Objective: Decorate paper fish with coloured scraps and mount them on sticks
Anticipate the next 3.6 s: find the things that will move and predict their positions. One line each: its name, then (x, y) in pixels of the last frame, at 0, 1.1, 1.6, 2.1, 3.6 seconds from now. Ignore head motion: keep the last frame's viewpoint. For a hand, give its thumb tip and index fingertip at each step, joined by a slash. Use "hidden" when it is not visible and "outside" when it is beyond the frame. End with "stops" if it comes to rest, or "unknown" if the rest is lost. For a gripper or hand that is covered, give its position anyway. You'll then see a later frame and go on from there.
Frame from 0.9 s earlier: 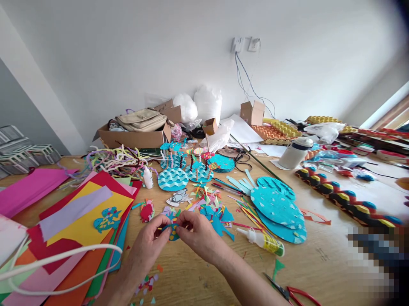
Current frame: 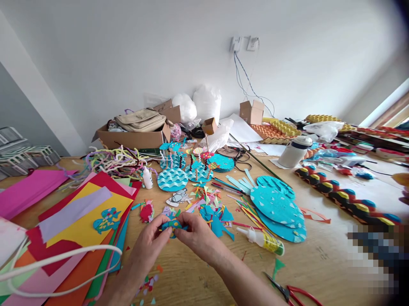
blue paper fish with coloured dots: (173, 224) (173, 222) (173, 224) (166, 225) (116, 202)
left hand: (173, 228)/(171, 230) (171, 225)/(172, 225) (168, 223)/(169, 229) (157, 225)/(159, 229) (171, 274)/(184, 273)
right hand: (177, 232)/(177, 234) (180, 231)/(181, 227) (180, 233)/(178, 230) (183, 225)/(180, 227) (141, 197)/(137, 198)

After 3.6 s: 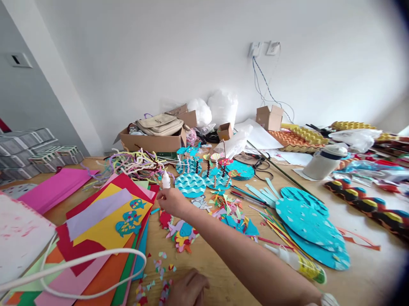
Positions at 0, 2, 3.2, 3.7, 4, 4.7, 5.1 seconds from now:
plain blue paper fish: (186, 229) (186, 229) (186, 229) (197, 225) (210, 266) (209, 277) (204, 276)
right hand: (162, 202)/(157, 202) outside (195, 223)/(190, 219) (205, 228)/(203, 228) (221, 273)/(221, 277) (224, 275)/(222, 269) (211, 286)/(208, 287)

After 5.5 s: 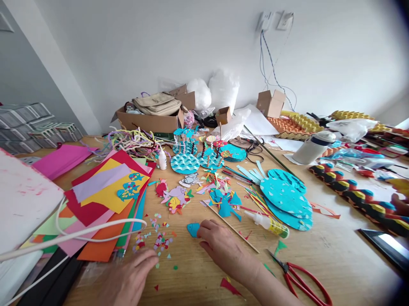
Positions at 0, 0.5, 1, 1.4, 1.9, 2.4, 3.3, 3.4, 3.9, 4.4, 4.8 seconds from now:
glue bottle with yellow label: (272, 225) (272, 225) (272, 225) (272, 225) (272, 225) (272, 225) (269, 222) (270, 222) (278, 224) (234, 222) (224, 226)
left hand: (138, 269)/(160, 257) (152, 305)/(161, 274) (125, 275)/(143, 257) (138, 247)/(144, 244) (139, 243)/(142, 246) (140, 242)/(141, 248) (141, 240)/(143, 248) (140, 240)/(144, 247) (145, 241)/(145, 243) (177, 249)/(190, 234) (178, 251)/(191, 235)
right hand: (203, 241)/(201, 243) (209, 240)/(197, 237) (210, 239)/(199, 237) (216, 250)/(205, 248) (222, 255)/(212, 255) (235, 245)/(224, 242) (271, 224)/(269, 211) (270, 225)/(268, 213) (271, 227)/(270, 216) (231, 226)/(235, 219) (222, 228)/(226, 222)

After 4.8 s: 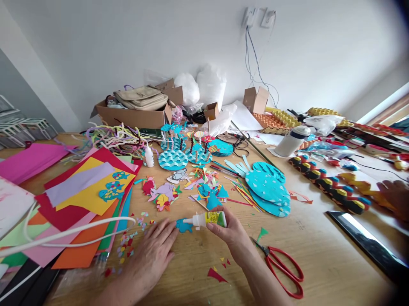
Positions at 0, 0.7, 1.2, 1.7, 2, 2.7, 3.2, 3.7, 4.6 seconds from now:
glue bottle with yellow label: (210, 219) (199, 220) (200, 217) (193, 218) (192, 217) (191, 216) (190, 216) (192, 221) (192, 223)
left hand: (166, 248)/(179, 231) (166, 244)/(181, 234) (167, 243)/(182, 234) (168, 243)/(181, 235) (168, 243)/(182, 234) (167, 244)/(181, 234) (166, 239)/(180, 231) (172, 232)/(181, 230) (176, 232)/(181, 231)
right hand: (208, 222)/(212, 215) (197, 227)/(200, 215) (194, 224)/(199, 216) (190, 224)/(191, 216) (188, 223)/(190, 215) (188, 222)/(189, 213) (187, 225)/(190, 217) (189, 228)/(191, 219) (190, 229)/(191, 220)

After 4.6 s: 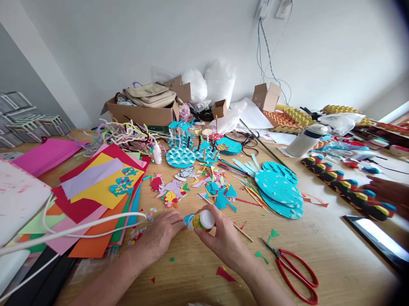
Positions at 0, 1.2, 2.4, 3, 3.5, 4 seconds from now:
glue bottle with yellow label: (203, 221) (200, 211) (205, 212) (209, 211) (211, 215) (210, 219)
left hand: (184, 229)/(190, 229) (183, 226)/(188, 227) (177, 227)/(188, 228) stops
right hand: (199, 227)/(200, 218) (197, 217)/(198, 208) (201, 217)/(203, 206) (201, 215)/(206, 210) (202, 219)/(207, 215) (204, 222)/(208, 218)

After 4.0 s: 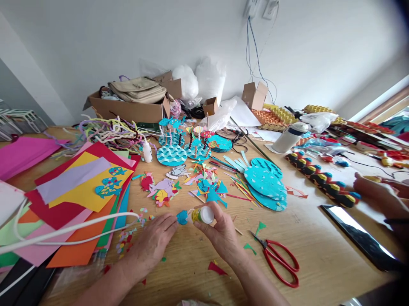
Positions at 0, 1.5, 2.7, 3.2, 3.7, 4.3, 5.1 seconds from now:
glue bottle with yellow label: (202, 216) (212, 214) (201, 214) (199, 217) (200, 213) (197, 216) (199, 211)
right hand: (196, 220)/(200, 215) (203, 219)/(208, 211) (194, 221)/(199, 213) (192, 224)/(196, 214) (193, 220)/(198, 212) (190, 222)/(195, 218) (191, 217)/(197, 212)

